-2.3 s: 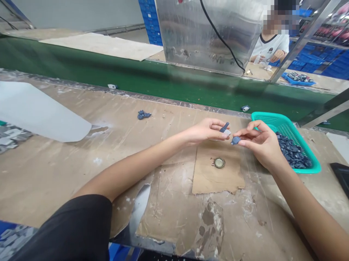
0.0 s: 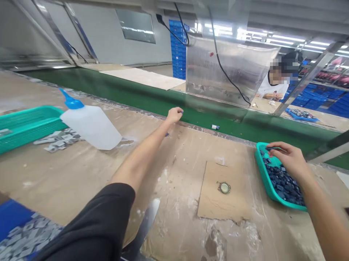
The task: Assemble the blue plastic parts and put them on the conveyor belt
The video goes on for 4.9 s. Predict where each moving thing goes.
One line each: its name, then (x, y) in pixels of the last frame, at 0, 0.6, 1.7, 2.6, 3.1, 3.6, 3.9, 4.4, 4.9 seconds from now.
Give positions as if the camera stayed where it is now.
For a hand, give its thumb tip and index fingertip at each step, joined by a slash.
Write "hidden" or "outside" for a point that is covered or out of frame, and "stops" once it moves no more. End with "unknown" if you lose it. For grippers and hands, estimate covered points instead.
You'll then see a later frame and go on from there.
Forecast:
blue and white plastic part: (189, 131) (230, 145) (242, 156) (240, 135) stops
blue and white plastic part: hidden hidden (171, 117) hidden hidden (223, 132) (229, 147) (230, 148) (234, 161)
small dark blue plastic piece: hidden (226, 188) (246, 156) hidden hidden hidden hidden hidden hidden
small dark blue plastic piece: hidden hidden hidden hidden hidden hidden (242, 167) (227, 187) (246, 163)
left hand: (184, 117)/(184, 114) (230, 147)/(226, 140) (244, 163)/(243, 157) unknown
right hand: (270, 152)/(266, 149) (234, 188)/(228, 188) (245, 161)/(255, 156) (273, 162)/(266, 157) (269, 158)/(266, 155) (270, 151)/(265, 147) (246, 169)/(241, 165) (231, 187)/(230, 187) (248, 164)/(257, 159)

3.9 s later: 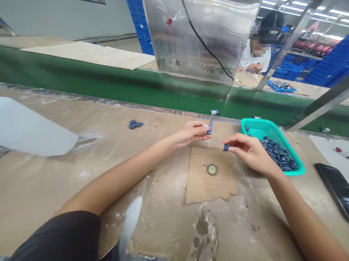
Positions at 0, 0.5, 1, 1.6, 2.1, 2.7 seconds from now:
blue and white plastic part: (209, 128) (209, 129) (215, 143) (219, 147) (237, 144) (246, 157)
small dark blue plastic piece: (226, 147) (213, 169) (230, 142) (226, 145) (239, 145) (247, 155)
left hand: (212, 129)/(211, 128) (209, 127)/(215, 127) (218, 149)/(217, 143) (219, 150)/(221, 144) (230, 148)/(248, 138) (233, 154)/(259, 154)
right hand: (230, 148)/(225, 145) (217, 167)/(216, 168) (232, 143)/(241, 136) (227, 148)/(236, 139) (245, 156)/(241, 121) (247, 159)/(234, 132)

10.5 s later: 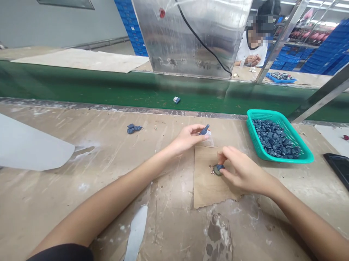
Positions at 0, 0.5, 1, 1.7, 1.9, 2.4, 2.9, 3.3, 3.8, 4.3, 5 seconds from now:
blue and white plastic part: (206, 131) (222, 143) (225, 142) (206, 100) (191, 100) (213, 100) stops
blue and white plastic part: (177, 99) (177, 99) (177, 99) (177, 99) (177, 99) (180, 123) (183, 139) (192, 134) (198, 138) (210, 153) (211, 138)
small dark blue plastic piece: (220, 167) (229, 143) (226, 143) hidden hidden hidden hidden hidden hidden hidden hidden
small dark blue plastic piece: hidden hidden hidden hidden hidden hidden hidden (235, 152) (219, 167) (220, 153) (229, 137)
left hand: (212, 137)/(210, 130) (224, 151)/(225, 145) (225, 150)/(225, 144) (197, 110)/(196, 108) (189, 104)/(186, 101) (216, 104)/(214, 104) (191, 133)/(191, 135) (194, 141)/(197, 137) (202, 149)/(200, 140) (215, 163)/(214, 154) (224, 141)/(224, 136)
right hand: (226, 168)/(223, 164) (233, 143)/(241, 132) (229, 144)/(238, 132) (270, 125)/(268, 120) (268, 130)/(265, 128) (273, 124)/(265, 120) (269, 122)/(264, 116) (239, 154)/(233, 154) (226, 168)/(218, 163) (223, 154)/(238, 149) (231, 139)/(242, 144)

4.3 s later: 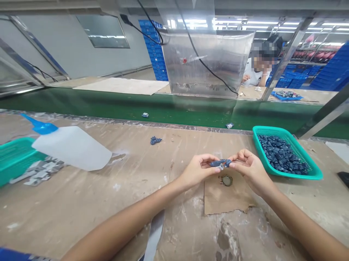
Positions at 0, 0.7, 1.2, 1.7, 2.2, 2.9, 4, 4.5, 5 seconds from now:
blue and white plastic part: (218, 164) (236, 146) (288, 114) stops
blue and white plastic part: (145, 115) (145, 115) (145, 115) (175, 111) (230, 139) (205, 142) (235, 151) (299, 166) hidden
small dark blue plastic piece: (227, 162) (234, 149) hidden hidden hidden hidden hidden hidden hidden
small dark blue plastic piece: hidden hidden hidden hidden hidden (229, 171) (231, 157) (236, 170) hidden
left hand: (223, 170)/(222, 163) (230, 152)/(230, 148) (187, 115)/(186, 108) (175, 115)/(173, 114) (223, 145)/(225, 143) (220, 150)/(221, 147) (230, 165)/(226, 162) (230, 169)/(231, 164) (234, 150)/(233, 142)
right hand: (230, 162)/(243, 159) (236, 151)/(246, 155) (274, 154)/(268, 150) (279, 155)/(271, 149) (269, 142)/(264, 141) (231, 173)/(229, 171) (233, 161)/(245, 161) (243, 186)/(228, 151) (236, 179)/(241, 127)

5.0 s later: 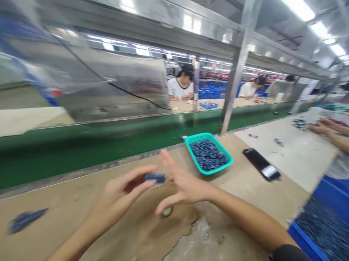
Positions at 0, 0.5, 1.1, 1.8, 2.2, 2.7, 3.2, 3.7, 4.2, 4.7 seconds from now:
blue and white plastic part: hidden (119, 155) (136, 146) (136, 146) (136, 146) (136, 146) (136, 146) (136, 146) hidden hidden
blue and white plastic part: hidden outside outside outside outside (34, 162) (70, 151) (135, 185) (121, 198) (112, 205)
small dark blue plastic piece: hidden hidden hidden hidden hidden hidden hidden hidden (180, 183) (161, 213)
left hand: (150, 186)/(151, 175) (135, 153)/(135, 148) (145, 154)/(147, 152) (126, 153)/(127, 158) (129, 151)/(135, 157) (87, 157)/(87, 146) (84, 151)/(79, 144) (152, 186)/(152, 176) (148, 186)/(145, 179) (147, 187)/(145, 179)
right hand: (151, 225)/(154, 156) (197, 155)/(194, 150) (203, 155)/(195, 152) (199, 156)/(195, 159) (200, 157)/(196, 157) (198, 156)/(197, 156) (200, 153)/(197, 155) (199, 151)/(199, 150) (178, 184)/(176, 181) (168, 210)/(163, 213)

